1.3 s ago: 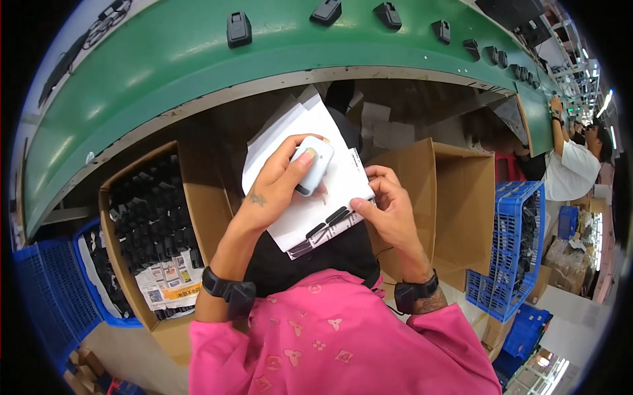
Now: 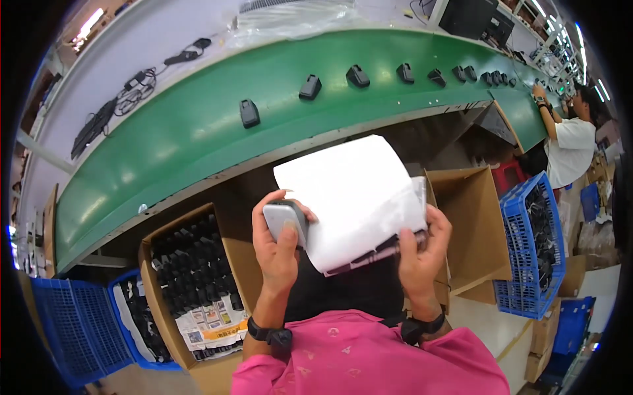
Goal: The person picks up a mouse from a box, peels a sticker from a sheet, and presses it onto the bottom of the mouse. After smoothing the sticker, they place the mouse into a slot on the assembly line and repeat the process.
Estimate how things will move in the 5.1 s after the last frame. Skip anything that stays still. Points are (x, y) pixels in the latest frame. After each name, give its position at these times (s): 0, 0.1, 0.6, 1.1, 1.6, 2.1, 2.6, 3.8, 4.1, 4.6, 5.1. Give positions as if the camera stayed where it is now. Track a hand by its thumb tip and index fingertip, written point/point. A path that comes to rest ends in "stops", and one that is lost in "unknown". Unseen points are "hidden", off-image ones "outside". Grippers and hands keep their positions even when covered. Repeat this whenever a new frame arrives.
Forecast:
grey and black mouse-like device: (286, 222) (282, 211) (265, 198) (307, 199) (318, 213) (336, 218) (333, 220) (320, 223) (315, 225) (317, 219) (311, 214)
white sticker sheets: (351, 204) (340, 203) (325, 190) stops
black sticker strip: hidden hidden hidden (361, 224) (350, 211) (336, 212) (332, 213) (321, 215) stops
left hand: (290, 224)/(282, 193) (289, 209)/(281, 188) (272, 195)/(253, 186) (315, 195)/(308, 184) (329, 212)/(319, 198) (342, 221)/(333, 201) (339, 223)/(330, 205) (323, 221)/(318, 210) (315, 220)/(316, 211) (321, 222)/(313, 206) (317, 219)/(304, 202)
right hand: (403, 231)/(423, 208) (389, 226)/(401, 209) (344, 226)/(345, 210) (369, 229)/(374, 223) (364, 209)/(369, 203) (349, 208)/(356, 207) (345, 210)/(350, 208) (342, 213)/(352, 213) (340, 213)/(345, 215) (328, 217)/(331, 206) (326, 217)/(329, 212)

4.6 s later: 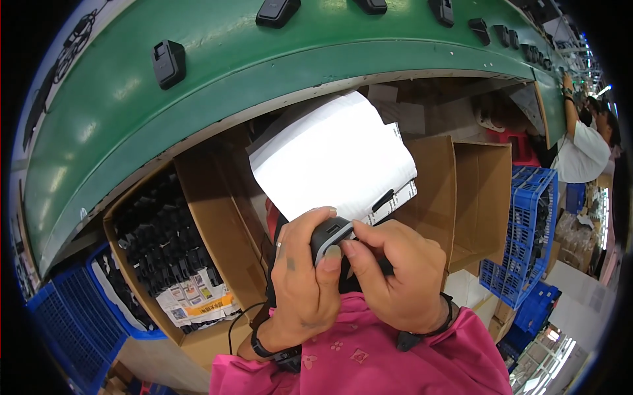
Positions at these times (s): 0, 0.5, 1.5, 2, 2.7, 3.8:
grey and black mouse-like device: (332, 243) (326, 242) (329, 219) (299, 243) (342, 258) (337, 260)
black sticker strip: (338, 240) (337, 238) (348, 241) (355, 243) (345, 262) (338, 262)
left hand: (341, 252)/(324, 213) (337, 257)/(311, 212) (338, 227)/(315, 192) (308, 251)/(292, 202) (352, 270)/(336, 220) (348, 276)/(332, 224)
right hand: (353, 245)/(360, 229) (349, 245)/(354, 237) (361, 207)/(362, 212) (369, 250)/(376, 243) (359, 262)/(374, 251) (349, 259)/(368, 249)

